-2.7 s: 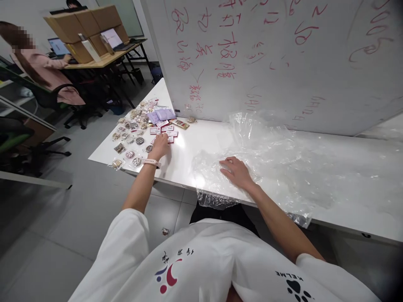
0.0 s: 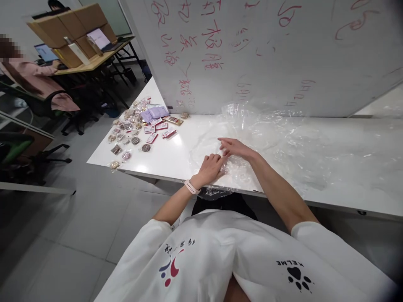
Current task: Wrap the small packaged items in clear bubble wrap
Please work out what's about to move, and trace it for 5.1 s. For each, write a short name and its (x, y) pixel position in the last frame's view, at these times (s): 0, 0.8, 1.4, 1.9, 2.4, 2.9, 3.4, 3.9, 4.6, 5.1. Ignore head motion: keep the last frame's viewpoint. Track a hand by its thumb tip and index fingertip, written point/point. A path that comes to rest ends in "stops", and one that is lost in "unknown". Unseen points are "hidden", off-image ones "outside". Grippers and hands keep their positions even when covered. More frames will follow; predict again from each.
round pink item in clear packet: (148, 161) (148, 161) (217, 163) (215, 160) (213, 152) (210, 150) (219, 154) (217, 147) (213, 140) (212, 140)
clear bubble wrap sheet: (217, 166) (217, 159) (218, 155) (217, 155) (216, 152) (213, 151) (221, 153) (214, 142) stops
left hand: (228, 172)/(230, 158) (203, 159)/(203, 166) (211, 168)/(217, 160) (212, 161)/(208, 154) (212, 151)/(209, 151) (203, 150)/(205, 151) (219, 156)/(218, 145) (212, 156)/(217, 149) (210, 136)/(206, 137) (217, 128)/(210, 111)
right hand: (221, 142)/(217, 140) (227, 163)/(226, 167) (228, 157)/(226, 155) (222, 157)/(221, 158) (219, 155)/(217, 150) (223, 151)/(211, 147) (230, 156)/(227, 157) (217, 154)/(210, 146) (218, 136)/(219, 134) (218, 136)/(219, 135)

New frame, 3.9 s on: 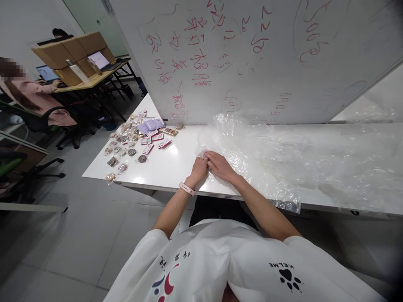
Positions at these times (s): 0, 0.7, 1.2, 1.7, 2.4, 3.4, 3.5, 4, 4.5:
round pink item in clear packet: (211, 155) (207, 148) (206, 147) (207, 149) (213, 151) hidden hidden hidden hidden
clear bubble wrap sheet: (207, 150) (208, 149) (207, 148) (207, 150) (215, 152) (347, 112) (341, 115) hidden hidden
clear bubble wrap sheet: hidden hidden hidden hidden hidden (256, 166) (256, 166) (257, 165) (237, 122)
left hand: (207, 164)/(211, 157) (203, 145)/(200, 146) (209, 137)/(202, 122) (208, 158)/(209, 158) (213, 153)/(202, 150) (210, 166)/(203, 163) (210, 166)/(203, 162) (223, 170)/(220, 162) (236, 154)/(205, 112)
right hand: (210, 162)/(204, 154) (211, 145)/(212, 143) (211, 145)/(212, 144) (210, 151)/(210, 145) (220, 163)/(220, 154) (343, 107)/(344, 106) (341, 112)/(344, 108) (293, 144)/(291, 141) (263, 74)/(250, 89)

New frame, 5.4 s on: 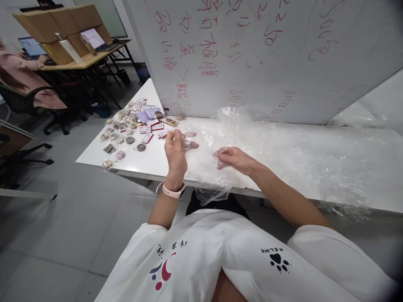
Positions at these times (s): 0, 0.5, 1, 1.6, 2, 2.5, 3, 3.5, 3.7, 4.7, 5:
red and white card pack: (163, 134) (163, 134) (163, 134) (163, 134) (163, 134) (167, 133) (198, 146) (212, 166) stops
clear bubble wrap sheet: (205, 159) (212, 153) (202, 165) (209, 161) (205, 163) (205, 163) (205, 163) (205, 163) (210, 163) (210, 157) (210, 157)
left hand: (178, 127)/(180, 135) (165, 138)/(164, 148) unknown
right hand: (219, 154)/(215, 152) (274, 118)/(273, 112) (221, 175)/(220, 180) (269, 130)/(273, 127) (206, 165)/(206, 153) (216, 157)/(214, 149) (223, 151)/(220, 144) (220, 196)/(216, 181) (227, 191)/(220, 187) (218, 168)/(215, 165) (216, 163)/(214, 161)

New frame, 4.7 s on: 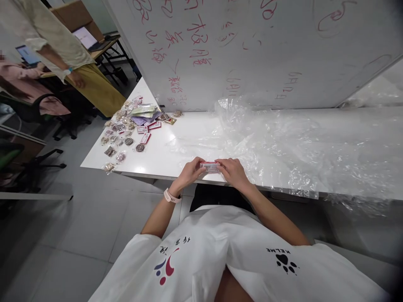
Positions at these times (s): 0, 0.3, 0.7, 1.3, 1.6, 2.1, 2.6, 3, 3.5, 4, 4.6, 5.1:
red and white card pack: (210, 166) (210, 164) (207, 162) (207, 153) (213, 154) (212, 156) (211, 159) (211, 149) (214, 145) (209, 146) (232, 134) (366, 104)
clear bubble wrap sheet: (209, 154) (209, 154) (206, 153) (204, 147) (213, 152) (224, 159) (214, 159) (212, 151) (213, 143) (209, 146) (229, 137) (362, 104)
left hand: (206, 167)/(206, 164) (204, 161)/(200, 158) (203, 170)/(205, 162) (187, 156)/(185, 155) (207, 151)/(207, 146) (212, 158)/(218, 151) (208, 164)/(213, 154) (210, 150)/(209, 148) (212, 140)/(208, 132) (206, 145)/(213, 137) (227, 137)/(226, 130) (205, 161)/(206, 156)
right hand: (218, 164)/(215, 162) (215, 160)/(214, 158) (209, 161)/(207, 158) (211, 156)/(207, 152) (213, 155)/(208, 152) (235, 159)/(237, 159) (212, 159)/(207, 155) (216, 150)/(215, 149) (215, 138)/(219, 127) (215, 153)/(208, 143) (236, 139)/(231, 129) (380, 89)/(374, 90)

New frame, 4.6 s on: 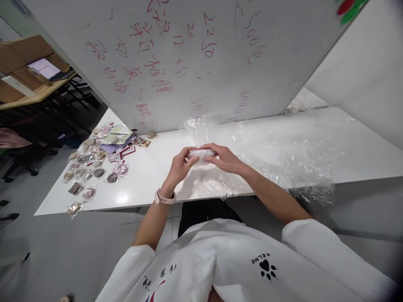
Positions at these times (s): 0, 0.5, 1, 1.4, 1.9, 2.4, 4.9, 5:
red and white card pack: (201, 154) (299, 113) hidden hidden hidden hidden hidden hidden
red and white card pack: hidden hidden hidden hidden hidden hidden (154, 156) (182, 173)
clear bubble wrap sheet: (201, 155) (297, 113) (292, 112) (292, 112) (292, 112) (292, 112) hidden hidden
clear bubble wrap sheet: hidden (227, 169) (227, 169) (216, 173) (215, 173) (194, 177) (199, 178) (199, 178)
left hand: (197, 157)/(196, 150) (183, 182)/(183, 176) (184, 181)/(185, 177) (202, 179)/(194, 169) (187, 179)/(188, 170) (154, 174)/(156, 170) (158, 159)/(152, 145) (188, 176)/(189, 162)
right hand: (204, 158)/(199, 149) (303, 102)/(300, 102) (300, 96)/(307, 90) (224, 188)/(222, 171) (230, 180)/(234, 165) (197, 189)/(194, 177) (198, 186)/(197, 167) (204, 175)/(203, 161)

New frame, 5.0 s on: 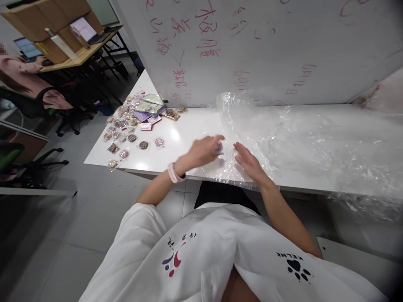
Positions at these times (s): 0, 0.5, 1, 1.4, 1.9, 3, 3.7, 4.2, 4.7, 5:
red and white card pack: (218, 148) (228, 164) (229, 164) (233, 163) (231, 163) (224, 164) (221, 150) (223, 151) (229, 152) (230, 154)
clear bubble wrap sheet: (227, 161) (227, 161) (226, 158) (226, 153) (227, 154) (224, 154) (224, 146) (223, 146) (235, 150) (241, 157)
left hand: (218, 153)/(223, 139) (207, 176)/(211, 163) (211, 180)/(218, 177) (228, 162)/(229, 165) (227, 159)/(226, 162) (186, 150)/(188, 149) (221, 148)/(218, 143) (214, 153)/(214, 155) (226, 156)/(226, 145) (229, 158)/(229, 145)
right hand: (236, 156)/(236, 141) (231, 171)/(227, 156) (231, 168)/(225, 160) (237, 162)/(226, 160) (261, 162)/(262, 169) (230, 168)/(225, 166) (230, 153)/(222, 149) (227, 154)/(220, 148) (228, 156)/(222, 157) (263, 146)/(269, 137)

